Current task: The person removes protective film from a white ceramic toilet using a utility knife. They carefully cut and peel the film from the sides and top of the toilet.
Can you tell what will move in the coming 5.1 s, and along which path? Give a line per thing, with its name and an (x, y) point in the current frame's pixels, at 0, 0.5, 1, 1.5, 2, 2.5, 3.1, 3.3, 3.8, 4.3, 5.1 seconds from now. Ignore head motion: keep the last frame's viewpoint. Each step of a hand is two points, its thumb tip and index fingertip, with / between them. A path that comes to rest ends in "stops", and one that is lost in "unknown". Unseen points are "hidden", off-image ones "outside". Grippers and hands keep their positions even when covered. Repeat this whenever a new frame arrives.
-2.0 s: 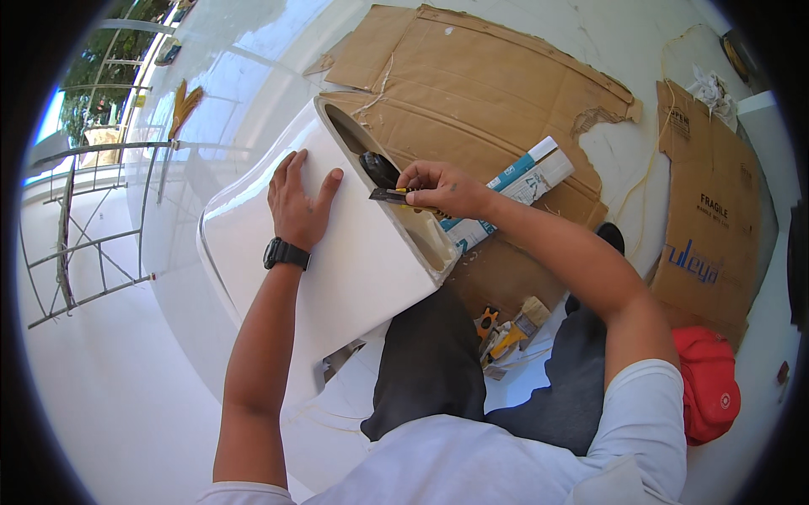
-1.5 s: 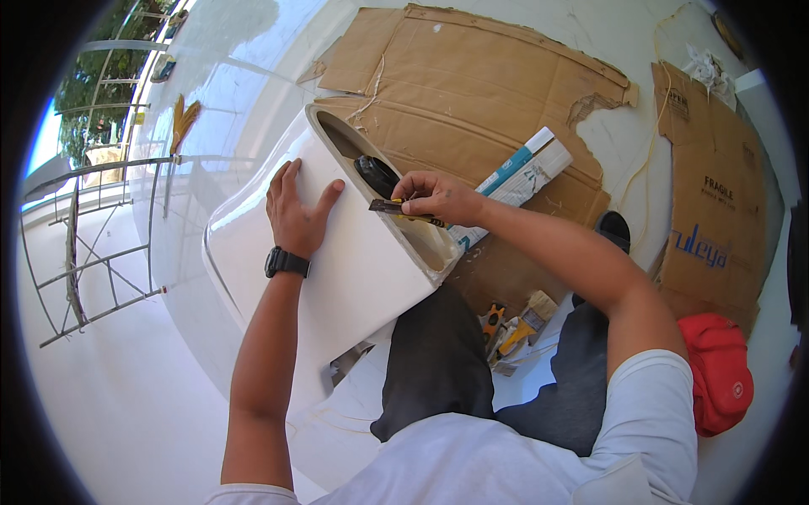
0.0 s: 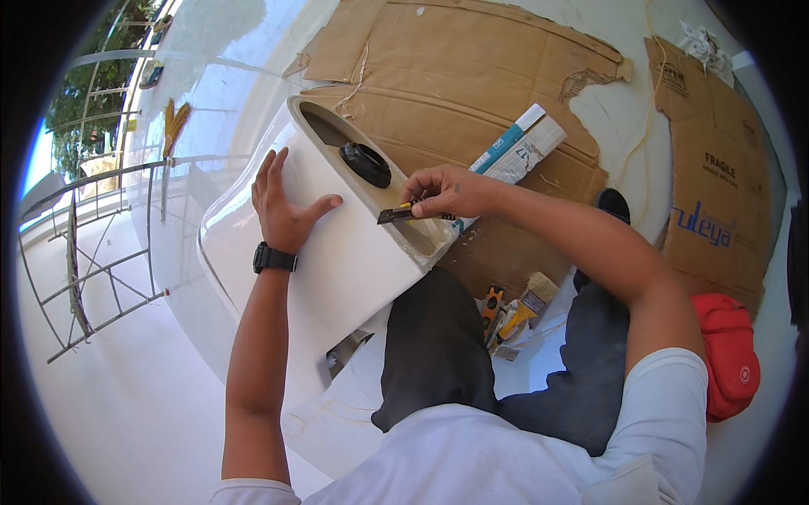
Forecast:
yellow and black utility knife: (412, 211) (418, 227) (426, 235) (429, 238) (397, 206) (418, 230) (408, 217) (394, 199) (428, 243) (431, 241) (491, 147)
left hand: (336, 196)/(284, 151) (327, 188)/(281, 151) (322, 183)/(279, 152) unknown
right hand: (414, 214)/(402, 206) (421, 234)/(406, 226) (429, 240)/(416, 233) (429, 240)/(415, 232) (407, 214)/(395, 204) (427, 227)/(412, 222) (417, 219)/(402, 213) (406, 205)/(390, 195) (431, 243)/(414, 238) (432, 245)/(414, 239) (487, 143)/(478, 133)

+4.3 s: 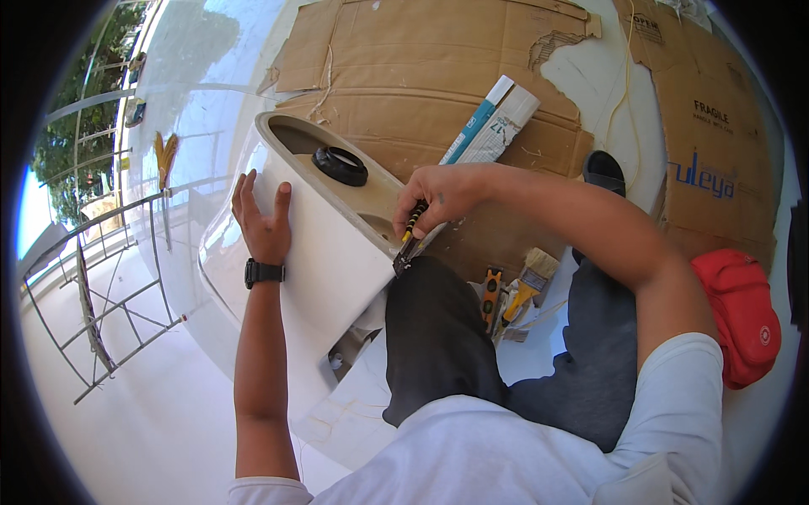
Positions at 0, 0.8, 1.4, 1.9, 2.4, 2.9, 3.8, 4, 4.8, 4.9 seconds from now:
yellow and black utility knife: (412, 232) (462, 127) (466, 124) (467, 138) (485, 141) (491, 145) (495, 134) (492, 140) stops
left hand: (286, 185)/(253, 171) (475, 366)/(481, 321) (439, 304)/(441, 255) (421, 290)/(425, 245) (432, 194)/(429, 171) (382, 267)/(401, 226) (399, 195)/(402, 148) (400, 124)/(373, 84) (409, 234)/(378, 188) (437, 283)/(417, 242)
right hand: (413, 236)/(395, 233) (456, 124)/(447, 115) (462, 120)/(452, 109) (458, 130)/(454, 123) (473, 132)/(471, 127) (481, 128)/(477, 131) (487, 118)/(488, 116) (488, 126)/(483, 126) (474, 134)/(479, 137) (474, 134)/(479, 136)

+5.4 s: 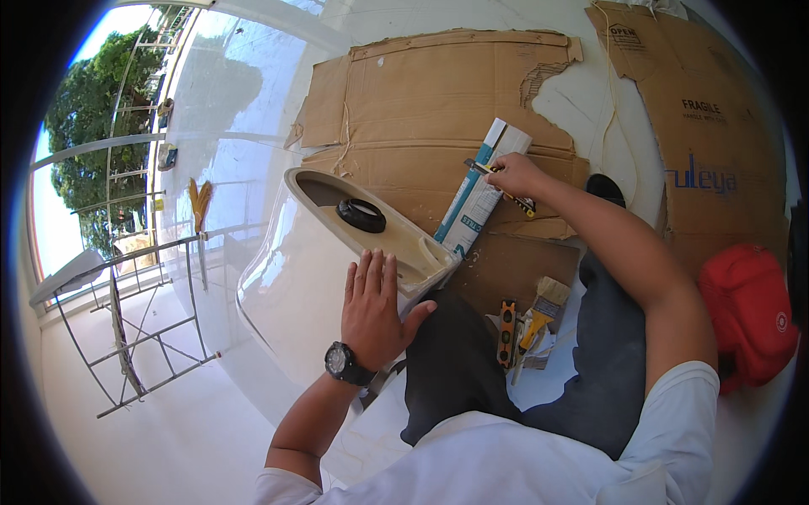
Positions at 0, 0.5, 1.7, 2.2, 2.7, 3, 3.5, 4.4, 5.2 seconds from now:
yellow and black utility knife: (499, 184) (497, 177) (465, 261) (449, 279) (440, 272) (443, 271) (442, 287) (435, 286) (441, 275)
left hand: (428, 302)/(397, 259) (421, 318)/(426, 276) (416, 317)/(404, 270) (417, 313)/(404, 259) (416, 313)/(399, 269) (417, 312)/(393, 273) (415, 312)/(391, 272) (417, 314)/(398, 264) (416, 311)/(398, 263)
right hand: (487, 179)/(492, 181) (485, 179)/(493, 172) (468, 272)/(458, 263) (456, 285)/(454, 279) (461, 282)/(456, 276) (462, 282)/(459, 274) (457, 298)/(459, 292) (448, 297)/(454, 289) (461, 286)/(456, 281)

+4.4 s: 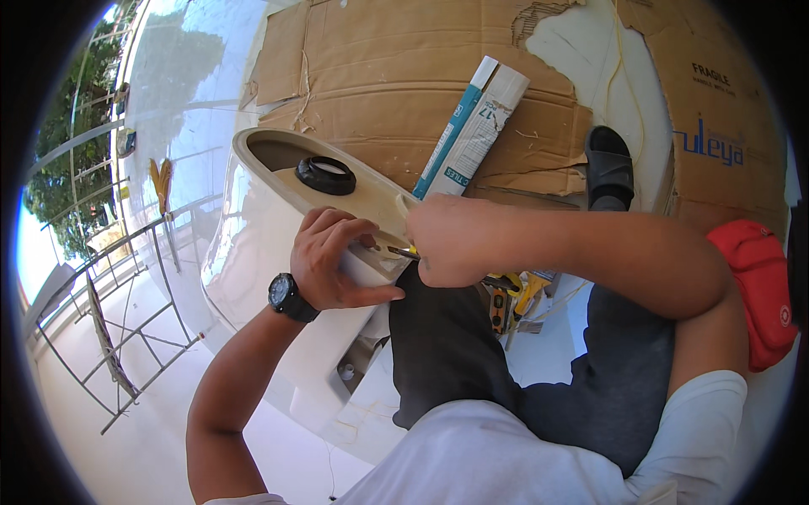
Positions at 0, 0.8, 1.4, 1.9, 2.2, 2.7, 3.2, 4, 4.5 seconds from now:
yellow and black utility knife: (420, 255) (425, 240) (428, 233) (448, 231) (450, 227) (442, 228) (441, 242) (457, 219) (448, 138)
left hand: (399, 288)/(372, 231) (398, 286)/(371, 230) (396, 283)/(376, 252) (394, 282)/(374, 252) (394, 282)/(374, 252) (393, 283)/(374, 251) (394, 282)/(375, 252) (390, 278)/(375, 248) (397, 280)/(405, 238)
right hand: (436, 269)/(442, 257) (451, 253)/(443, 245) (458, 237)/(446, 233) (468, 243)/(451, 237) (466, 239)/(447, 233) (459, 234)/(442, 228) (456, 247)/(440, 238) (469, 222)/(460, 220) (456, 151)/(439, 135)

